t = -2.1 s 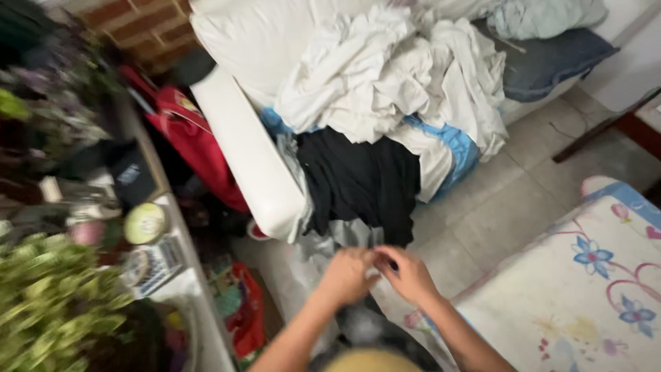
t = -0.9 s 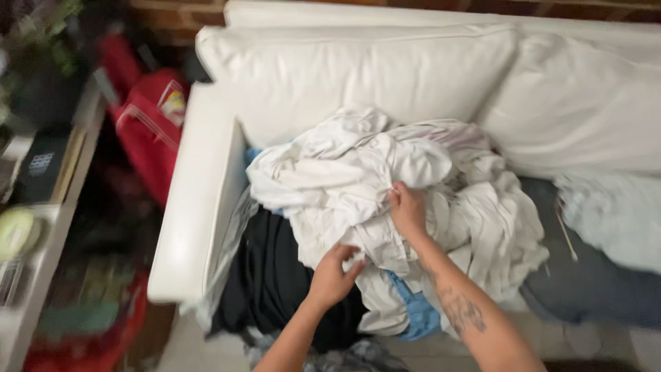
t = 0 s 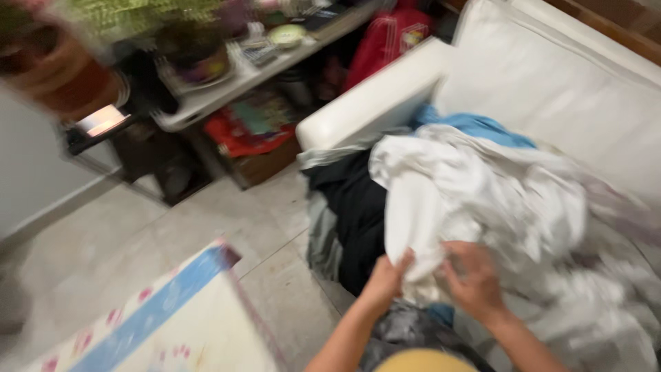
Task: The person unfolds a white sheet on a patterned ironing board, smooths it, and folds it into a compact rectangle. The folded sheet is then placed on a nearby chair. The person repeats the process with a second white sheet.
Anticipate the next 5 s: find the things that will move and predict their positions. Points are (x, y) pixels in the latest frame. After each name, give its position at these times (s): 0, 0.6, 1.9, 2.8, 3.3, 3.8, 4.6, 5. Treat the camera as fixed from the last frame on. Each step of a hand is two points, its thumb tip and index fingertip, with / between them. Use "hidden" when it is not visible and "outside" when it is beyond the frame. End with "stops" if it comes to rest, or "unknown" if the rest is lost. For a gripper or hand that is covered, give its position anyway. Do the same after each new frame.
white fitted sheet: (444, 207) (407, 219) (350, 309) (349, 303) (325, 339) (327, 329) (371, 329) (324, 345)
left hand: (412, 255)/(416, 261) (374, 321)/(362, 301) outside outside outside outside outside outside
right hand: (444, 265)/(444, 246) (355, 333)/(345, 318) outside/(339, 371) outside outside (392, 263)/(393, 246) outside outside

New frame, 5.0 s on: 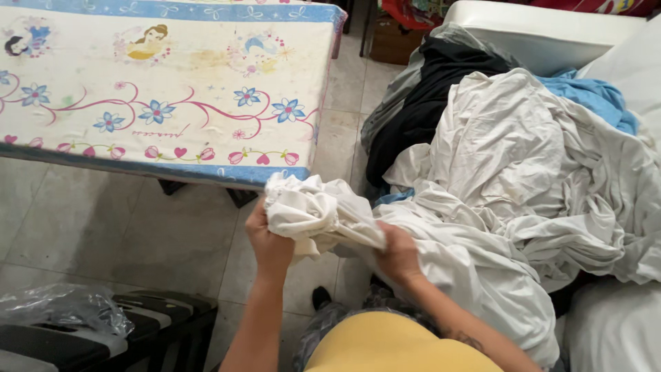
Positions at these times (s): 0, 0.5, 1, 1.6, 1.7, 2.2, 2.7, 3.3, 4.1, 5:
white fitted sheet: (356, 222) (378, 216) (400, 211) (319, 214) (312, 216) (227, 218) (239, 215) (306, 251) (282, 232) (286, 225)
left hand: (289, 205)/(288, 194) (262, 200)/(262, 190) (364, 226)/(350, 191) (309, 220)/(295, 209) (294, 220)/(281, 211) (168, 231)/(158, 233) (154, 236)/(116, 248) (327, 241)/(317, 220) (242, 193)/(238, 197) (281, 165)/(273, 160)
right hand: (377, 242)/(379, 221) (489, 232)/(503, 215) (392, 183)/(387, 161) (370, 255)/(366, 229) (368, 255)/(364, 239) (349, 213)/(342, 196) (350, 173)/(349, 165) (321, 232)/(303, 211) (340, 226)/(342, 212) (298, 197)/(296, 181)

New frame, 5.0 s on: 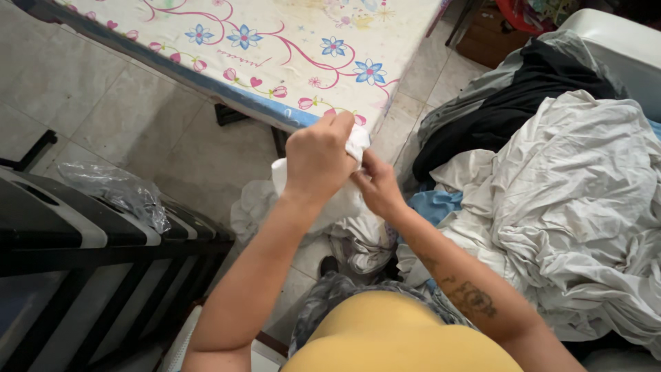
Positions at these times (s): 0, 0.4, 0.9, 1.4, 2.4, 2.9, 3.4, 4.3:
white fitted sheet: (336, 196) (340, 204) (286, 218) (315, 219) (343, 185) (330, 196) (353, 193) (343, 206)
left hand: (350, 135)/(345, 128) (281, 206)/(276, 202) (199, 171)/(191, 180) (348, 221)/(358, 223) (280, 154)/(291, 152) (388, 214)/(371, 206) (334, 217)/(325, 219) (364, 225)/(364, 196)
right hand: (350, 172)/(351, 156) (425, 161)/(437, 160) (426, 252)/(435, 250) (344, 254)/(344, 229) (404, 170)/(386, 171) (375, 199)/(353, 210) (410, 155)/(385, 154) (367, 219)/(360, 217)

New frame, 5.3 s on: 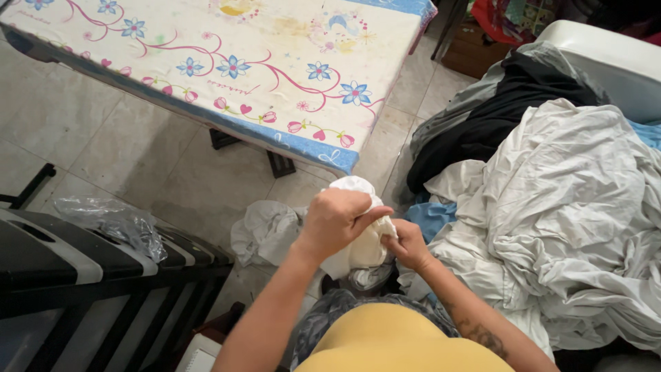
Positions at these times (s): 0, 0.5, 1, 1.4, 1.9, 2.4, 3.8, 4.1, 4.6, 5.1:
white fitted sheet: (356, 238) (348, 233) (342, 228) (345, 234) (342, 243) (338, 230) (366, 216) (366, 211) (367, 208) (375, 200)
left hand: (390, 212)/(360, 216) (373, 206)/(344, 212) (373, 215)/(342, 220) (377, 219)/(347, 220) (369, 210)/(335, 216) (329, 202)/(301, 206) (363, 196)/(364, 179) (359, 183)/(361, 171) (353, 173)/(351, 164) (364, 173)/(358, 162)
right hand: (381, 237)/(380, 227) (364, 237)/(369, 222) (365, 235)/(373, 212) (367, 228)/(370, 212) (357, 236)/(352, 231) (402, 204)/(400, 195) (383, 192)/(389, 185) (375, 189)/(383, 177) (417, 194)/(418, 174) (377, 220)/(386, 204)

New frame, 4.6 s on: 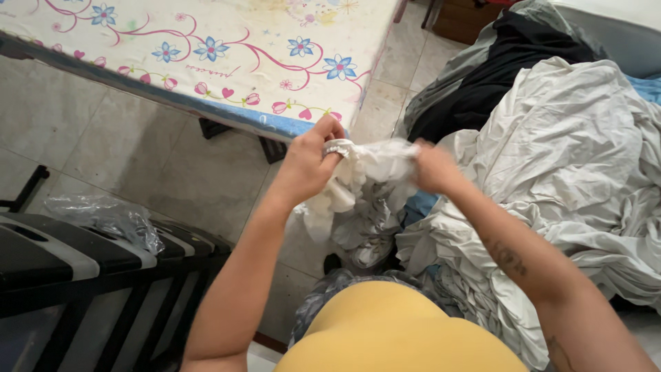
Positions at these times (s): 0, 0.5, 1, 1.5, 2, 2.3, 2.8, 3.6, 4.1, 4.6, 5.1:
white fitted sheet: (359, 186) (367, 177) (364, 182) (362, 192) (312, 203) (305, 199) (314, 201) (321, 204) (337, 206) (353, 209) (358, 210)
left hand: (340, 148)/(338, 138) (351, 147)/(344, 134) (354, 152)/(346, 141) (352, 179)/(350, 163) (250, 179)/(239, 169) (218, 181)/(213, 168) (238, 202)/(242, 189) (236, 189)/(234, 184) (312, 192)/(320, 190) (338, 205)/(344, 196) (345, 211)/(347, 211)
right hand: (413, 172)/(414, 151) (372, 198)/(381, 182) (370, 212)/(366, 194) (363, 199)/(374, 185) (404, 198)/(403, 187) (412, 195)/(408, 184) (410, 195)/(410, 173) (411, 207)/(406, 196) (382, 193)/(371, 182) (378, 206)/(378, 195) (383, 214)/(378, 199)

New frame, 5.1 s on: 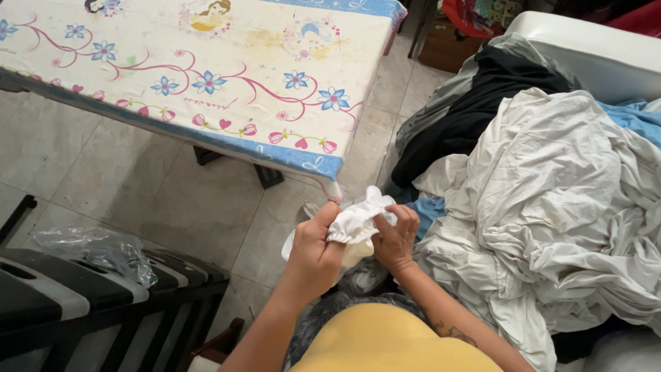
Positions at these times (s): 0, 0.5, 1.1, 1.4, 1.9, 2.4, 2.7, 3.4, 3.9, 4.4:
white fitted sheet: (356, 227) (355, 226) (318, 237) (316, 238) (296, 245) (302, 233) (307, 225) (333, 220) (359, 232) (350, 220)
left hand: (344, 228)/(346, 227) (347, 229)/(352, 220) (260, 211)/(265, 215) (246, 229)/(250, 225) (191, 240)/(192, 249) (193, 208)/(193, 210) (192, 208)/(190, 208) (254, 232)/(242, 202) (369, 226)/(361, 199) (338, 195)/(342, 184)
right hand: (380, 231)/(375, 217) (369, 232)/(367, 223) (399, 238)/(397, 234) (408, 236)/(408, 230) (414, 231)/(413, 223) (418, 220)/(412, 215) (426, 202)/(419, 195) (427, 190)/(415, 177) (383, 214)/(370, 204) (384, 214)/(376, 194)

